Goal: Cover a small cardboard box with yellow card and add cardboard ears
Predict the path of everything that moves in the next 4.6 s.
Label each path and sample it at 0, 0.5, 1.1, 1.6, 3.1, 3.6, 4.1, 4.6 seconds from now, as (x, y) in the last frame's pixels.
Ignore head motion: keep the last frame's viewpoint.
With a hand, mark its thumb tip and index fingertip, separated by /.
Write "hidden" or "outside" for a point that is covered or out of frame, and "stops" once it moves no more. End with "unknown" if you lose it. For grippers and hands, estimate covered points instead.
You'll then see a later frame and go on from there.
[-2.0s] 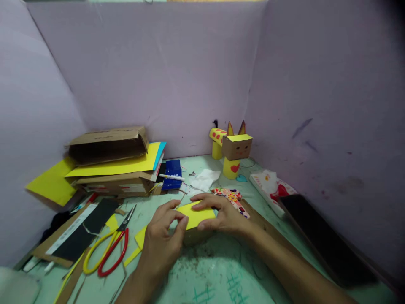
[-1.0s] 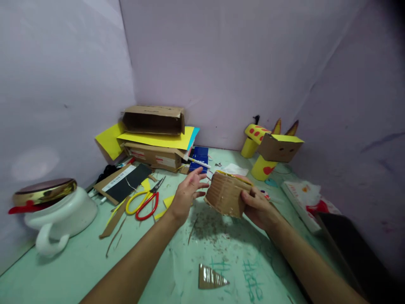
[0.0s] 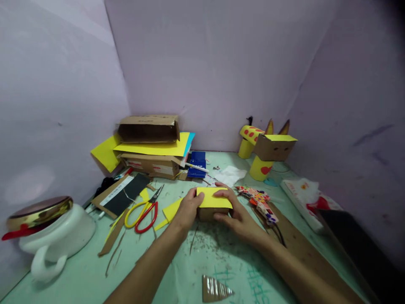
yellow card rectangle: (213, 198) (213, 200) (204, 188) (176, 179) (181, 180) stops
colourful patterned glue gun: (256, 198) (256, 198) (256, 198) hidden (248, 198) (230, 188) (230, 186) (233, 182)
left hand: (205, 190)/(206, 191) (203, 196)/(201, 189) (196, 187)/(193, 184) (172, 185)/(170, 182) stops
right hand: (217, 215)/(216, 197) (223, 194)/(217, 186) (258, 180)/(259, 183) unknown

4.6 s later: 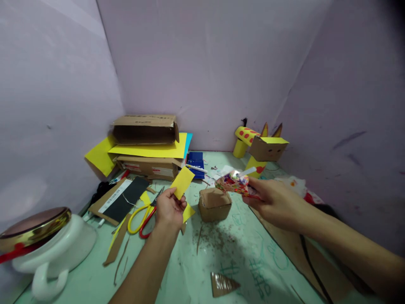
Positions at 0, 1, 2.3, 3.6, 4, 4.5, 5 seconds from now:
yellow card rectangle: (182, 182) (183, 182) (182, 181) (190, 223) (196, 231) hidden hidden
colourful patterned glue gun: (235, 183) (232, 192) (232, 195) (258, 179) (248, 180) (249, 182) (244, 192)
left hand: (177, 189)/(176, 186) (178, 190)/(176, 188) (176, 188)/(176, 186) (175, 187)/(170, 188) (213, 219)/(205, 193) (217, 213)/(210, 193) (215, 212)/(209, 194)
right hand: (247, 197)/(247, 198) (243, 208)/(240, 206) (245, 212)/(242, 212) (260, 193)/(257, 188) (254, 194)/(249, 186) (257, 196)/(249, 189) (248, 209)/(237, 199)

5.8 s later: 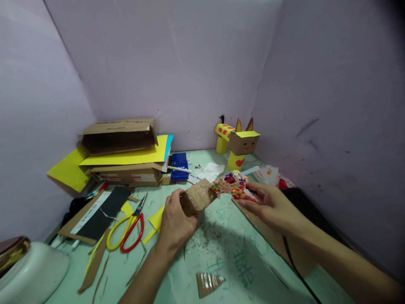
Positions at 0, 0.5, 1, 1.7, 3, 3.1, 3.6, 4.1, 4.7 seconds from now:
small cardboard box: (198, 198) (198, 198) (197, 199) (200, 198) (202, 197) (202, 196) (203, 199) (204, 205) (204, 205)
colourful patterned glue gun: (232, 185) (228, 188) (224, 197) (239, 183) (245, 194) (251, 194) (252, 179) (239, 185) (226, 192)
left hand: (194, 210)/(186, 192) (195, 210)/(188, 192) (198, 209)/(190, 193) (195, 210)/(188, 191) (201, 212)/(189, 192) (200, 212)/(188, 192) (201, 212)/(189, 192) (167, 208)/(166, 196) (166, 213)/(164, 211)
right hand: (237, 200)/(227, 188) (232, 202)/(222, 192) (231, 214)/(226, 210) (241, 200)/(230, 185) (254, 211)/(246, 201) (256, 209)/(246, 201) (250, 192)/(251, 190) unknown

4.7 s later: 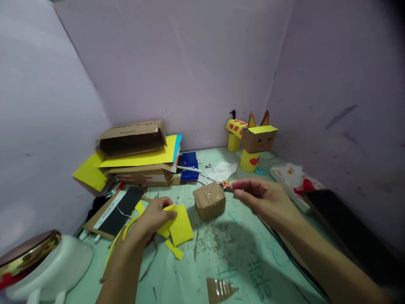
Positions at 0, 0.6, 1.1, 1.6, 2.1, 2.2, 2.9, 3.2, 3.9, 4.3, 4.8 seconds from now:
small cardboard box: (209, 202) (209, 202) (209, 202) (209, 202) (209, 202) (209, 202) (209, 202) (207, 209) (206, 209) (205, 209) (211, 207)
yellow card rectangle: (181, 225) (206, 213) (210, 187) (210, 192) (211, 193) (211, 193) (209, 194) (205, 196) (203, 198) (204, 197) (210, 196)
yellow card offcut with thin tail: (166, 225) (178, 228) (185, 245) stops
left hand: (175, 214)/(174, 212) (179, 208)/(176, 203) (198, 180)/(195, 188) (196, 187)/(193, 196) (197, 189)/(194, 199) (196, 190)/(194, 199) (183, 182)/(182, 189) (205, 214)/(196, 185) (211, 217)/(202, 197) (213, 216)/(202, 198) (211, 220)/(203, 194)
right hand: (233, 189)/(231, 188) (218, 211)/(220, 212) (215, 178)/(218, 175) (214, 178)/(216, 177) (214, 181)/(217, 181) (214, 181)/(217, 180) (216, 176)/(218, 174) (212, 205)/(201, 188) (209, 227)/(192, 198) (210, 230)/(192, 201) (238, 179)/(232, 171)

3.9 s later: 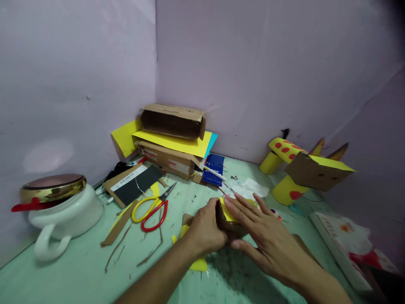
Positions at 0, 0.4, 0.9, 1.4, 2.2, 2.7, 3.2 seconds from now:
small cardboard box: (229, 222) (228, 223) (236, 223) (237, 223) (243, 225) stops
yellow card rectangle: (232, 209) (232, 208) (238, 210) (235, 207) (240, 220) (237, 219) (240, 211)
left hand: (234, 235)/(227, 207) (238, 235)/(226, 208) (235, 239)/(231, 205) (226, 194)/(218, 187) (232, 202)/(225, 196) (227, 200)/(227, 198) (209, 198)/(208, 193)
right hand: (230, 245)/(222, 204) (232, 249)/(219, 207) (296, 209)/(284, 195) (255, 194)/(239, 191) (261, 205)/(247, 198) (256, 203)/(243, 204) (256, 206)/(242, 202)

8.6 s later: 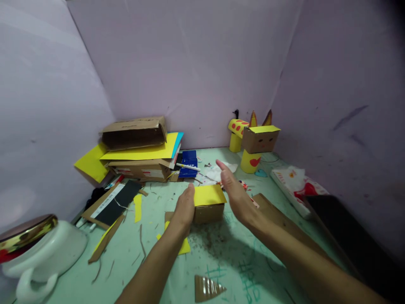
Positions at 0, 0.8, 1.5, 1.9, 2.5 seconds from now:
small cardboard box: (209, 209) (210, 208) (210, 208) (208, 210) (204, 198)
yellow card rectangle: (209, 195) (209, 198) (209, 198) (207, 196) (205, 184)
left hand: (193, 183)/(198, 187) (201, 188)/(198, 170) (215, 216)/(207, 181) (195, 194)/(189, 167) (193, 265)/(191, 266)
right hand: (219, 171)/(214, 163) (202, 217)/(195, 184) (211, 217)/(200, 180) (222, 221)/(211, 173) (206, 205)/(206, 174)

